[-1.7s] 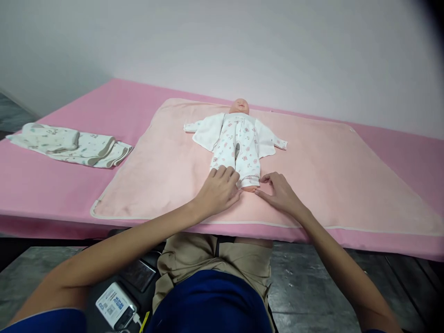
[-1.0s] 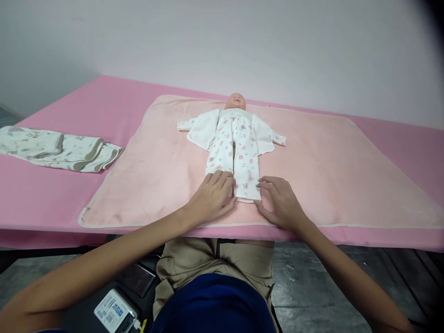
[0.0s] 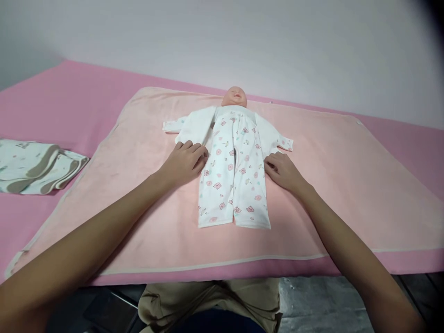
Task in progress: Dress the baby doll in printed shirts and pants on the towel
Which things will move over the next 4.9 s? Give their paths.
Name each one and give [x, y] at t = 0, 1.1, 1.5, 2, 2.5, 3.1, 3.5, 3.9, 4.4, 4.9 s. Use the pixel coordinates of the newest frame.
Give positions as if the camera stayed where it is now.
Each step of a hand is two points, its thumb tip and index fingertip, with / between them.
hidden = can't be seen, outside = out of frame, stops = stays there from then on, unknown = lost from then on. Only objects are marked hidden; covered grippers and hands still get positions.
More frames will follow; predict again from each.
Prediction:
white shirt with pink print: [261, 134] [260, 133] [233, 132] [235, 134] [235, 134] [236, 138] [236, 140] stops
left hand: [203, 159]/[206, 161] [191, 135]/[184, 137] [210, 159]/[207, 150] [199, 165]/[191, 171] [236, 131]/[227, 133] [240, 131]/[234, 135] [241, 132]/[237, 136] [241, 132]/[238, 136] [239, 132]/[237, 136] [238, 135]/[237, 137]
right hand: [264, 166]/[264, 171] [274, 146]/[285, 152] [258, 166]/[262, 161] [273, 168]/[283, 174] [238, 131]/[248, 136] [245, 131]/[248, 135] [244, 131]/[244, 133] [243, 133]/[244, 133] [239, 136]/[243, 134] [240, 138]/[243, 135]

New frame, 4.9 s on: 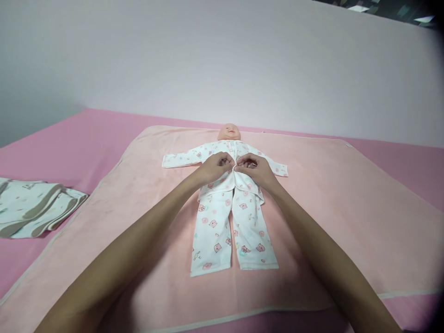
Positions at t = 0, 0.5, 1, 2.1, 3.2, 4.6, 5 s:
left hand: [233, 167]/[232, 168] [238, 167]/[231, 170] [231, 165]/[229, 160] [232, 153]/[222, 155] [235, 151]/[219, 153] [230, 139]/[231, 140] [231, 140]/[233, 141]
right hand: [235, 169]/[238, 165] [233, 170]/[237, 166] [238, 162]/[242, 158] [235, 153]/[238, 151] [234, 154]/[237, 155] [236, 142]/[237, 142] [232, 141]/[236, 138]

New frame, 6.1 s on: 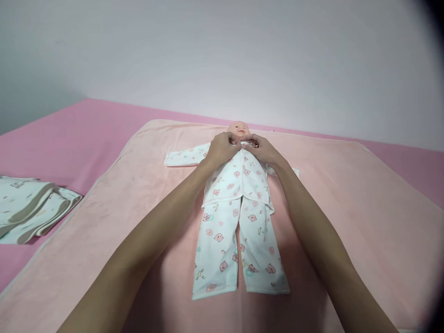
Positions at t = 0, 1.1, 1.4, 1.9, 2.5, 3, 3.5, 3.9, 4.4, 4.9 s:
white shirt with pink print: [239, 172] [240, 171] [239, 171] [239, 172] [240, 171] [239, 171] [240, 172] [239, 170] [240, 168] [252, 192]
left hand: [240, 146]/[238, 146] [239, 141]/[240, 141] [240, 140]/[242, 142] [243, 145]/[241, 145] [240, 142]/[240, 143] [240, 144]/[239, 144] [240, 144]/[230, 142] [188, 143]/[183, 143] [169, 146]/[164, 150] [221, 231]/[206, 231]
right hand: [242, 147]/[241, 141] [241, 142]/[244, 142] [240, 142]/[245, 142] [241, 146]/[242, 143] [240, 143]/[242, 142] [242, 144]/[245, 141] [246, 143]/[251, 140] [297, 163]/[297, 169] [303, 168]/[307, 167] [272, 227]/[274, 232]

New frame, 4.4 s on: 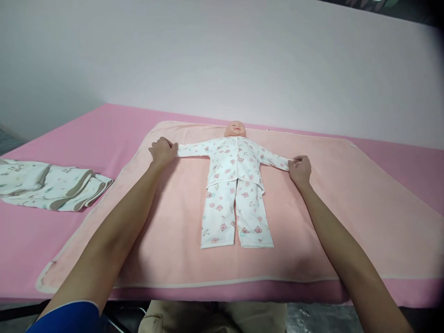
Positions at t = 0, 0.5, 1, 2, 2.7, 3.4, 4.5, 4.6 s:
white pants with pink print: [236, 204] [237, 205] [240, 194] [235, 202] stops
left hand: [178, 143]/[173, 147] [220, 204]/[209, 207] [225, 204]/[221, 199] [235, 161]/[229, 162] [236, 162]/[231, 162] [237, 147]/[226, 149] [236, 140]/[226, 142] [237, 141]/[226, 141]
right hand: [290, 161]/[294, 160] [260, 201]/[263, 209] [266, 201]/[272, 197] [237, 161]/[239, 163] [238, 163]/[241, 163] [238, 148]/[242, 149] [237, 139]/[240, 143] [236, 140]/[240, 143]

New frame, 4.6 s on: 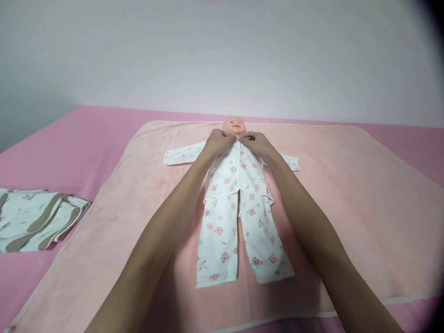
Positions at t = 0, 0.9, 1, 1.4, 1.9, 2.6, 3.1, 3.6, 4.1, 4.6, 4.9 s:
white shirt with pink print: [237, 166] [238, 163] [238, 165] [262, 157] [285, 185] stops
white pants with pink print: [240, 225] [240, 225] [240, 225] [240, 225] [242, 208] [245, 229] [249, 249] [252, 263] [248, 277] outside hidden
left hand: [237, 139]/[224, 142] [236, 169]/[231, 159] [236, 196]/[232, 183] [205, 161]/[201, 174] [228, 156]/[218, 146] [233, 204]/[218, 180] [236, 247]/[222, 199] [232, 274]/[222, 216] [233, 281]/[220, 250] outside unknown
right hand: [235, 138]/[240, 141] [247, 173]/[245, 164] [248, 195]/[248, 185] [286, 161]/[293, 171] [261, 157]/[263, 149] [253, 202]/[259, 182] [262, 247]/[262, 198] [271, 272]/[265, 210] [262, 269]/[264, 246] outside unknown

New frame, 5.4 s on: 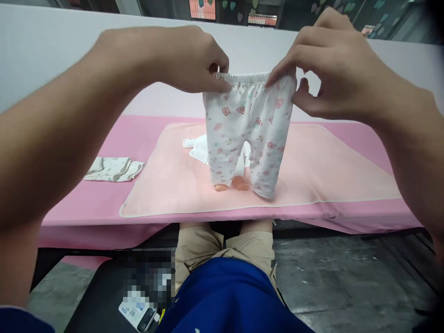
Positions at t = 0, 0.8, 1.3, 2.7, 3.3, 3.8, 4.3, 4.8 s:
baby doll: [239, 166] [239, 166] [239, 166] [239, 166] [239, 166] [219, 132] [219, 132] [226, 134]
white shirt with pink print: [201, 149] [201, 149] [201, 149] [201, 149] [201, 149] [211, 145] [211, 146] [220, 148]
white pants with pink print: [246, 130] [246, 144] [250, 147] [80, 197] [81, 202] stops
right hand: [283, 94]/[264, 82] [255, 99]/[263, 93] [249, 107]/[259, 95] [126, 197]/[137, 194] [213, 135]/[215, 135] [217, 137]/[215, 135] [213, 140]/[214, 135] [228, 131]/[228, 127]

